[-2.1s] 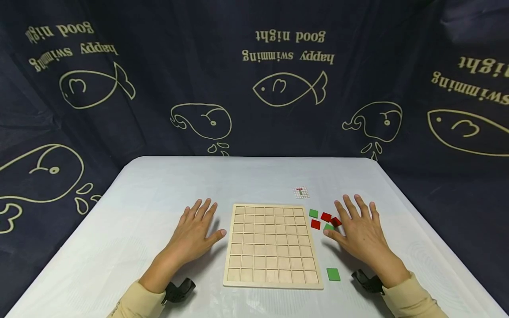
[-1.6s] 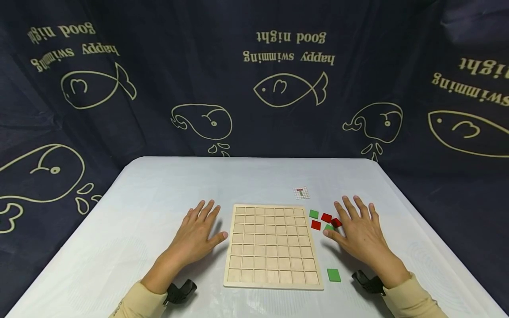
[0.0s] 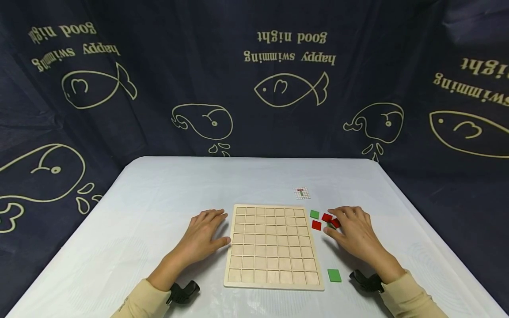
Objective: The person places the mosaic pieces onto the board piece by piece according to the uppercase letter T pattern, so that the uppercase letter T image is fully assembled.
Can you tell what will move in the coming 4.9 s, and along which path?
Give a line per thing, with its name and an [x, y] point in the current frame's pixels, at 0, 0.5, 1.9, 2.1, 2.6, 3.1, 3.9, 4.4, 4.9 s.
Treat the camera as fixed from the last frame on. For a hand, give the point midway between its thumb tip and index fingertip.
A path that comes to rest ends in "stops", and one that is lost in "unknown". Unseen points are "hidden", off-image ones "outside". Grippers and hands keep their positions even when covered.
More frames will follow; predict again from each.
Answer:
red square tile: [317, 225] [317, 225] [317, 225] [317, 225] [316, 225] [316, 225] [311, 221] [303, 219] [290, 218]
left hand: [228, 228] [231, 230] [234, 235] stops
right hand: [328, 222] [326, 225] [322, 226] [322, 226] [322, 227] [323, 228] [317, 224] [308, 221] [295, 220]

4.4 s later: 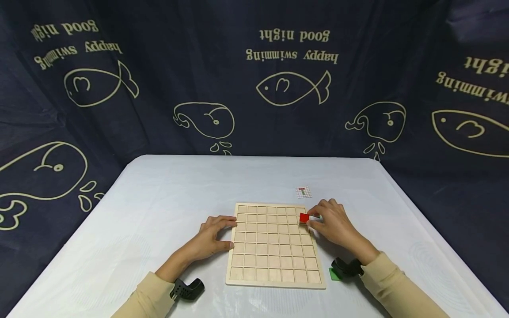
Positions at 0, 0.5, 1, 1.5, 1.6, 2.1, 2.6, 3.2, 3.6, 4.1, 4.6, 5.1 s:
red square tile: [305, 217] [291, 217] [281, 216] [276, 216] [275, 216] [270, 216] [265, 217] [263, 219] stops
right hand: [310, 220] [296, 219] [285, 220] [279, 219] [278, 219] [272, 218] [267, 219] [265, 221] [265, 221] [264, 222] [270, 217] [285, 212]

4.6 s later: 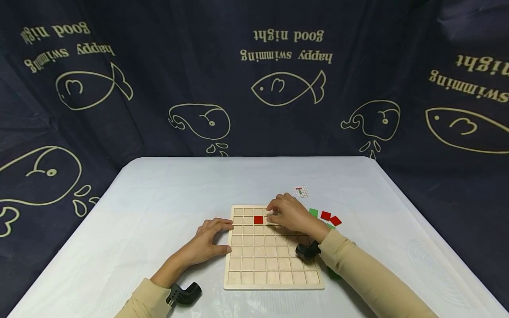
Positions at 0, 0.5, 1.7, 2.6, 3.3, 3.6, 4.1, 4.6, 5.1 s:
red square tile: [325, 216] [325, 216] [325, 216] [325, 216] [326, 215] [326, 215] [326, 215] [323, 214] [314, 212]
right hand: [268, 217] [283, 212] [312, 211] [326, 215] [328, 217] [330, 218] [330, 217] [328, 216] [318, 214]

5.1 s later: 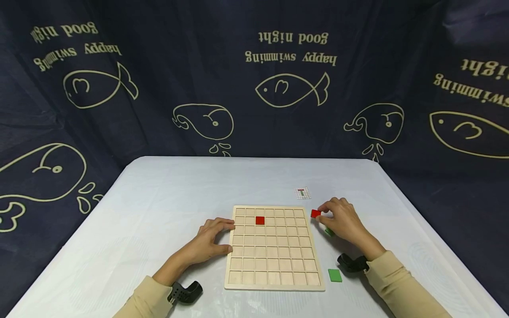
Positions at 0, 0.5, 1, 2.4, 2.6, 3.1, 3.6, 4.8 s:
red square tile: [316, 214] [304, 213] [292, 213] [273, 218] stops
right hand: [320, 216] [308, 215] [296, 214] [274, 220] [274, 222] [272, 222] [272, 223] [284, 219]

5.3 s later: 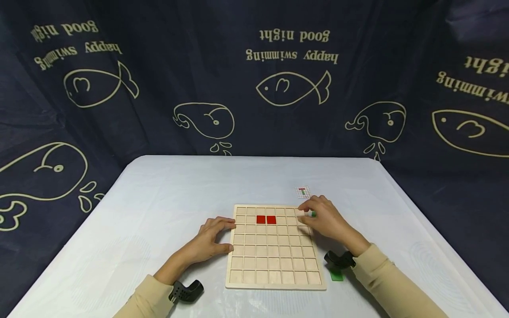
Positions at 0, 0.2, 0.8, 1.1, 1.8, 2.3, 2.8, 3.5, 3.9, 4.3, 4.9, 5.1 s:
right hand: [300, 216] [306, 216] [319, 219] [324, 220] [335, 221] [341, 223] [340, 224] [343, 225] [344, 226] [344, 225] [343, 224] [339, 223]

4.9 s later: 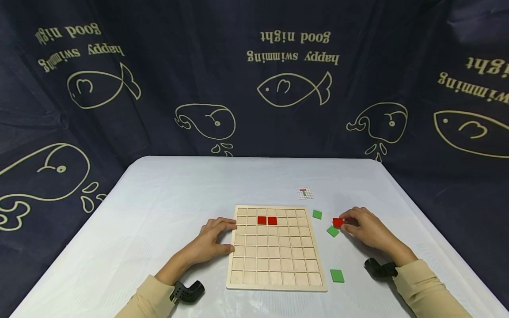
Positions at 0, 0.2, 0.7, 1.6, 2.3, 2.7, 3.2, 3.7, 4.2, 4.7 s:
red square tile: [338, 223] [335, 222] [324, 219] [304, 216] [295, 215] [289, 217] [285, 218] stops
right hand: [344, 225] [340, 224] [329, 222] [309, 219] [299, 217] [293, 219] [288, 220] [286, 222] stops

